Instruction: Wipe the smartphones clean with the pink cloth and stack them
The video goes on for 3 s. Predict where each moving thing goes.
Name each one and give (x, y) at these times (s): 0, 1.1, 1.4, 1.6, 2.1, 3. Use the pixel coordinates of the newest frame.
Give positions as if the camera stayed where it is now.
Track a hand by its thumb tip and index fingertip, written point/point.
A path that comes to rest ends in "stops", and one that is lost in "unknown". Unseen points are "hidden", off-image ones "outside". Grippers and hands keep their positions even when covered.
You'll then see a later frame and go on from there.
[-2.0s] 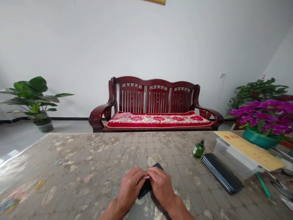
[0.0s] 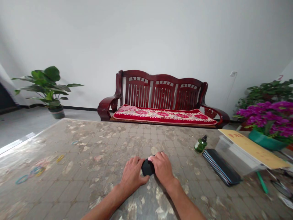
black smartphone with blue edges: (149, 166) (153, 164) (154, 164) (153, 163) (156, 168) (153, 165)
small pink cloth: (151, 158) (160, 161) (153, 167) (158, 161) (155, 160) (153, 162)
left hand: (145, 176)/(146, 162) (147, 174)/(146, 162) (147, 174)/(145, 162) (148, 174)/(145, 162) (146, 180)/(145, 177) (148, 179)/(150, 179)
right hand: (153, 159)/(151, 160) (162, 160)/(160, 163) (156, 166)/(155, 169) (159, 163)/(158, 165) (155, 162)/(153, 163) (155, 162)/(152, 164)

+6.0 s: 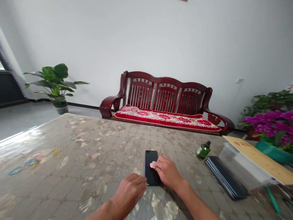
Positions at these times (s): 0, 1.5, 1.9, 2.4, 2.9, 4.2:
black smartphone with blue edges: (152, 168) (152, 169) (153, 170) (149, 166) (149, 164) (150, 161)
small pink cloth: (153, 164) (153, 169) (156, 166) (158, 164) (154, 167) (160, 157)
left hand: (147, 185)/(148, 188) (142, 160)/(156, 158) (142, 165)/(155, 158) (139, 171)/(145, 160) (140, 169)/(144, 157) (140, 169)/(145, 157)
right hand: (155, 166)/(153, 170) (155, 169)/(153, 171) (158, 166)/(156, 169) (160, 165)/(158, 169) (157, 168)/(155, 171) (161, 158)/(158, 160)

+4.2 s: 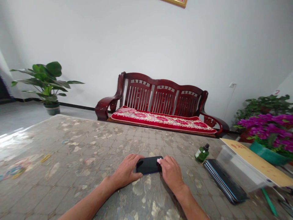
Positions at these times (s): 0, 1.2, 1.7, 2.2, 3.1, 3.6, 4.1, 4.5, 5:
black smartphone with blue edges: (149, 165) (147, 165) (148, 165) (149, 165) (148, 159) (148, 157) stops
small pink cloth: (159, 161) (150, 159) (152, 160) (155, 160) (152, 155) (156, 152) (152, 152) (147, 155) (166, 149)
left hand: (139, 174)/(144, 161) (137, 172)/(143, 158) (138, 172)/(144, 159) (141, 171)/(145, 164) (140, 161)/(139, 163) (139, 161)/(138, 162) stops
right hand: (161, 162)/(157, 164) (153, 160)/(150, 162) (155, 162)/(151, 163) (158, 161)/(155, 163) (155, 158)/(151, 157) (158, 155)/(155, 154) (154, 155)/(151, 153) (150, 157)/(147, 156) (166, 149)/(163, 149)

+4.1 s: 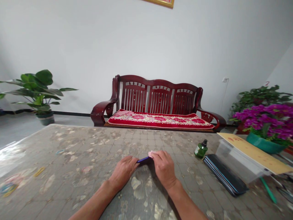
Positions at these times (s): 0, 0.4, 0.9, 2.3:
small pink cloth: (151, 153) (146, 157) (164, 149) (157, 150)
right hand: (153, 156)/(150, 155) (149, 159)/(146, 158) (165, 149)/(162, 150) (160, 151)/(156, 149)

